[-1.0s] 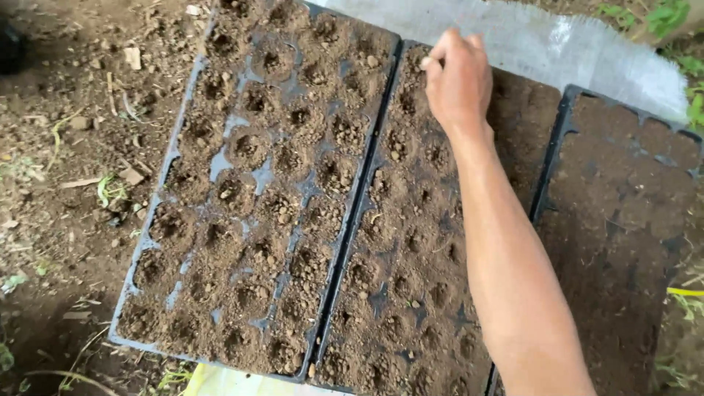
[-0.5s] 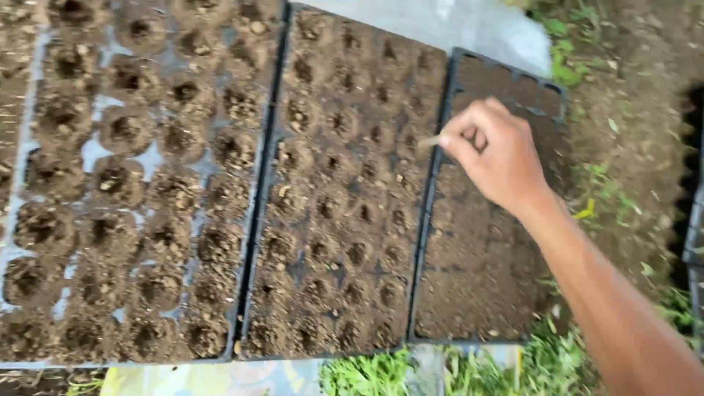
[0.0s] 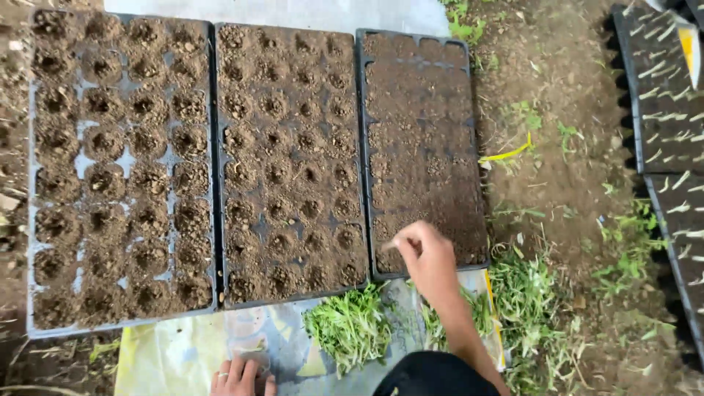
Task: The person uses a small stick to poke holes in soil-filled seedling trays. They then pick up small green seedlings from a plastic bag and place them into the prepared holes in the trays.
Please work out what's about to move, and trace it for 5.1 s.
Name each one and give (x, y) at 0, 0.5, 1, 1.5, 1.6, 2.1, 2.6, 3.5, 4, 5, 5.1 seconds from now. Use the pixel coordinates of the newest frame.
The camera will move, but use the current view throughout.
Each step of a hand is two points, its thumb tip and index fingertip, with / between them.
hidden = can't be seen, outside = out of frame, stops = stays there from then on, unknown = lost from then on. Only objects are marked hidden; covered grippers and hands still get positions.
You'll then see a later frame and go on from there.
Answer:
small wooden stick: (388, 245) (409, 259) (408, 262) (413, 259) (408, 266) (407, 262) (445, 285) (460, 295) (462, 299) (470, 302) (469, 303)
left hand: (272, 380)/(257, 377) (247, 369)/(242, 356) outside/(98, 338) outside/(417, 362) outside/(389, 357) outside/(369, 343) (387, 289)/(382, 273) (394, 270)/(403, 264) (404, 266)/(405, 261) (579, 205)/(569, 190) (618, 188)/(605, 153)
right hand: (401, 238)/(401, 244) (416, 261)/(418, 266) (411, 258)/(415, 263) (419, 259)/(421, 262) (411, 261)/(415, 265) (418, 263)/(418, 265) (449, 288)/(451, 286) (464, 301)/(463, 299) (470, 305)/(469, 302) stops

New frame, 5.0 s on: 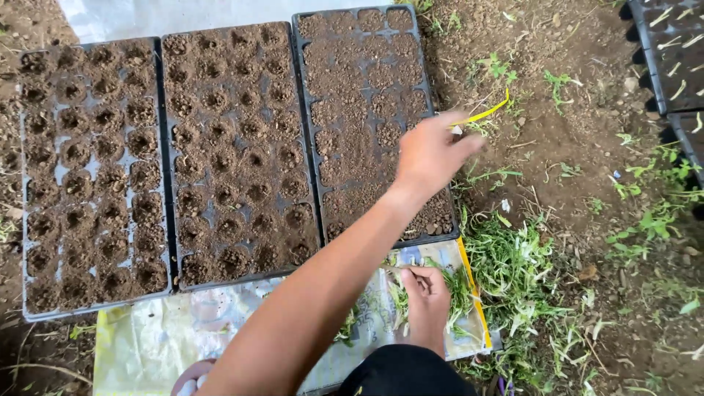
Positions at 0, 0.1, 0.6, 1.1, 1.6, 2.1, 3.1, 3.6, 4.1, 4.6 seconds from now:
small wooden stick: (399, 267) (399, 269) (349, 236) (346, 236) (340, 242) (372, 234) (369, 236) (383, 222) (368, 232) (371, 235)
left hand: (472, 142)/(466, 129) (505, 114)/(491, 79) (300, 142)/(308, 150) (181, 354)/(205, 293) (165, 388)/(177, 311) (157, 365)/(171, 300) (170, 361)/(183, 296) (153, 354)/(178, 289) (160, 351)/(185, 281) (169, 347)/(193, 283)
right hand: (405, 272)/(406, 269) (404, 271)/(404, 270) (352, 237)/(355, 238) (345, 240)/(351, 244) (341, 246)/(342, 250) (378, 237)/(380, 240) (374, 230)/(377, 233) (388, 224)/(389, 227) (369, 231)/(372, 235) (373, 229)/(379, 233)

